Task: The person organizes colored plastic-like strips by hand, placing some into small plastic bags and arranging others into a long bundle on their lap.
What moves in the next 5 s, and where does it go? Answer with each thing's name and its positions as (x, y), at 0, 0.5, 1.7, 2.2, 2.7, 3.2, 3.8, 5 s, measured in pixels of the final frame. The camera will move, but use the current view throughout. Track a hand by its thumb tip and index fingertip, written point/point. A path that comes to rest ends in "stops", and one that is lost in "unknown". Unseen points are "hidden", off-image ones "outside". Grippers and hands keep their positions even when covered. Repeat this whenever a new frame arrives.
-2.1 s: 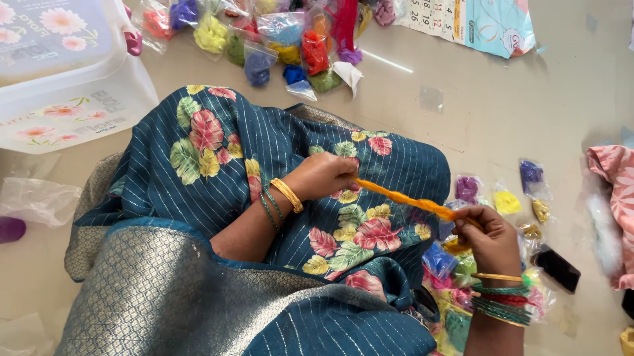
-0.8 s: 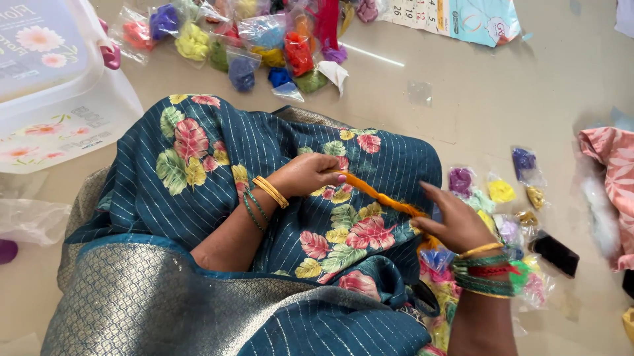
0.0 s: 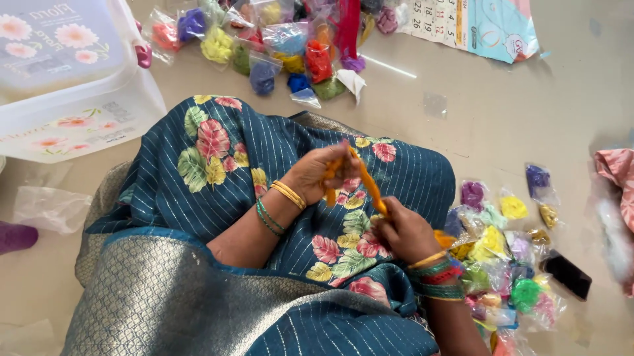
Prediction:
orange thread skein: (371, 186) (385, 180) (357, 193) (353, 207) (382, 163) (363, 185) (370, 191) (388, 201)
left hand: (346, 145)/(352, 160) (326, 134)/(336, 142) (358, 159)/(358, 169) (370, 189)/(376, 188) (377, 194)/(384, 160) (369, 187)/(369, 160) (375, 199)/(379, 165) (382, 206)/(382, 190)
right hand: (377, 218)/(381, 206) (421, 221)/(418, 211) (358, 220)/(360, 206) (369, 197)/(366, 178) (396, 182)/(393, 177) (381, 198)/(378, 187) (386, 201)/(385, 185) (392, 196)/(396, 191)

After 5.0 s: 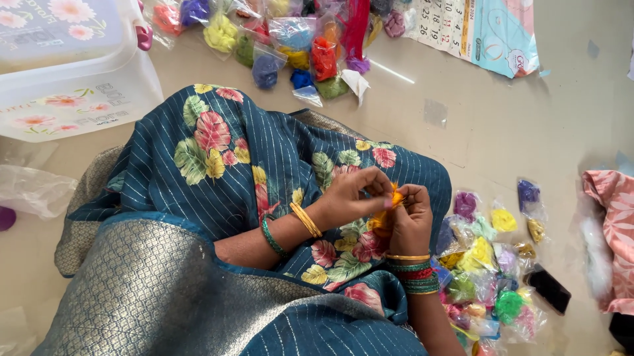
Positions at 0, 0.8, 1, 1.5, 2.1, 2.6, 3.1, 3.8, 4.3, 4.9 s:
orange thread skein: (391, 202) (374, 209) (368, 198) (384, 194) (376, 186) (401, 215) (392, 194) (381, 203) (362, 182) (367, 188)
left hand: (385, 206)/(387, 190) (367, 198)/(370, 188) (357, 176)/(357, 164) (368, 182)/(372, 177) (333, 151)/(332, 145) (391, 233)/(408, 198) (380, 172)/(378, 190) (378, 214)/(373, 206) (373, 188)/(374, 197) (370, 199)/(367, 204)
right hand: (395, 197)/(400, 193) (379, 215)/(375, 207) (379, 217)/(377, 210) (392, 199)/(397, 197) (421, 223)/(424, 223) (425, 229)/(422, 217) (399, 218)/(406, 215) (389, 205)/(388, 197) (405, 189)/(423, 167) (379, 205)/(378, 201)

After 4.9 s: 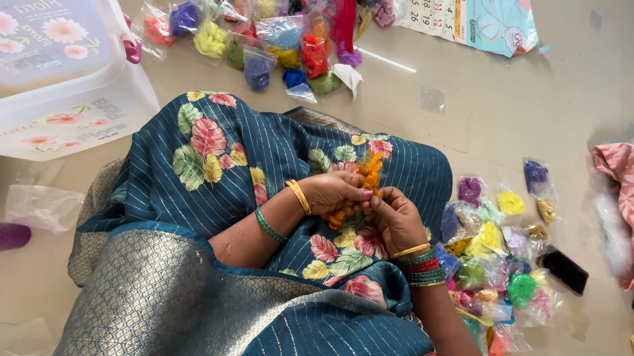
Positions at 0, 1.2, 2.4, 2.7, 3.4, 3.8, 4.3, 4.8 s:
orange thread skein: (365, 183) (365, 186) (369, 181) (374, 179) (364, 189) (361, 189) (379, 191) (380, 195)
left hand: (369, 193)/(366, 199) (370, 189)/(371, 185) (369, 178)/(376, 179) (373, 180)/(376, 177) (366, 183)/(368, 181) (367, 179)/(371, 182) (372, 188)/(374, 190) (368, 193)/(367, 183)
right hand: (377, 198)/(376, 195) (374, 192)/(379, 186) (376, 188)/(369, 183) (383, 185)/(381, 178) (379, 189)/(374, 185) (376, 186)/(373, 187) (377, 195)/(383, 187) (393, 203)/(398, 199)

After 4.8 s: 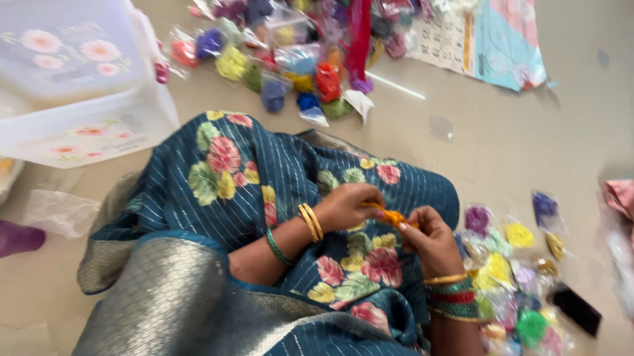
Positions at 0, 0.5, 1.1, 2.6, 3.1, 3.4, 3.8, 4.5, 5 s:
orange thread skein: (392, 217) (397, 232) (422, 217) (418, 234) (409, 239) (409, 232) (405, 234) (372, 211) (372, 210)
small clear plastic bag: (60, 214) (60, 214) (60, 214) (129, 173) (393, 210) (396, 207) (395, 210) (369, 185) (372, 198)
left hand: (380, 214)/(380, 204) (397, 236)/(398, 226) (394, 225)/(408, 213) (123, 158)/(121, 158) (374, 199)/(384, 199) (370, 194)/(379, 194) (377, 208)/(383, 207) (367, 199)/(358, 186) (368, 199)/(364, 193)
right hand: (405, 225)/(410, 221) (390, 245)/(387, 210) (435, 205)/(423, 199) (412, 229)/(416, 223) (428, 212)/(409, 210) (421, 213)/(418, 215) (418, 212)/(413, 216) (383, 227)/(382, 201) (376, 217)/(376, 202)

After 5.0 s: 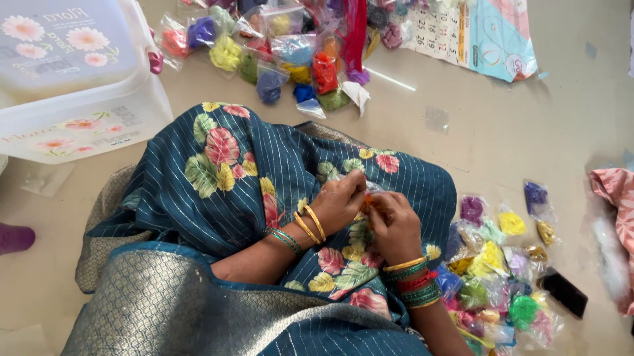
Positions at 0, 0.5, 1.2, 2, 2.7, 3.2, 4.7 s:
orange thread skein: (369, 203) (374, 206) (370, 198) (367, 204) (365, 210) (357, 228) (367, 226)
small clear plastic bag: (369, 190) (371, 214) (369, 202) (373, 205) (376, 207) (366, 222) (369, 222)
left hand: (364, 191)/(360, 185) (364, 199)/(362, 193) (368, 186)/(368, 186) (375, 197)/(371, 192) (369, 193)/(370, 173) (369, 215)/(379, 199) (377, 206)/(365, 202)
right hand: (372, 209)/(373, 195) (382, 212)/(384, 203) (372, 213)/(375, 193) (366, 227)/(361, 215) (392, 220)/(382, 204) (381, 239)/(370, 228) (394, 218)/(384, 213)

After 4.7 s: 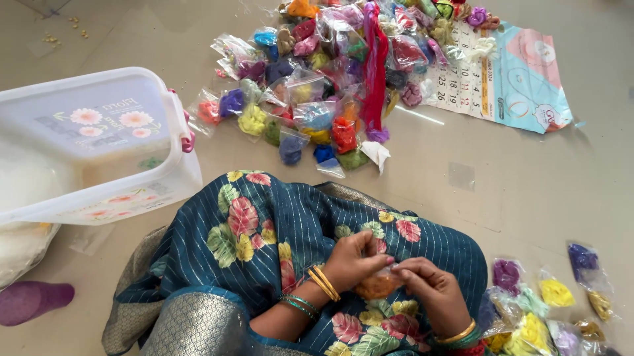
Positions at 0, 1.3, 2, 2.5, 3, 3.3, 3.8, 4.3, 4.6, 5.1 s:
orange thread skein: (378, 286) (262, 144) (256, 144) stops
small clear plastic bag: (381, 282) (258, 139) (252, 140) stops
red thread skein: (375, 71) (375, 67) (381, 82) (382, 87) (390, 102) (402, 89) (518, 218) (491, 266) (470, 263) (448, 260)
purple thread skein: (377, 133) (377, 133) (371, 68) (369, 76) stops
left hand: (390, 261)/(378, 255) (306, 148)/(292, 117) (305, 150)/(291, 123) (307, 152)/(291, 122) (307, 150)/(291, 120) (308, 148)/(293, 121) (319, 134)/(311, 110) (503, 281)/(520, 239) (441, 242)/(442, 239) (461, 284)/(489, 277)
right hand: (408, 274)/(398, 268) (380, 70)/(382, 52) (397, 78)/(388, 77) (401, 90)/(400, 85) (388, 63)/(393, 61) (427, 87)/(428, 80) (608, 219)/(599, 188) (516, 281)/(495, 278) (512, 270)/(490, 269) (466, 280)/(450, 307)

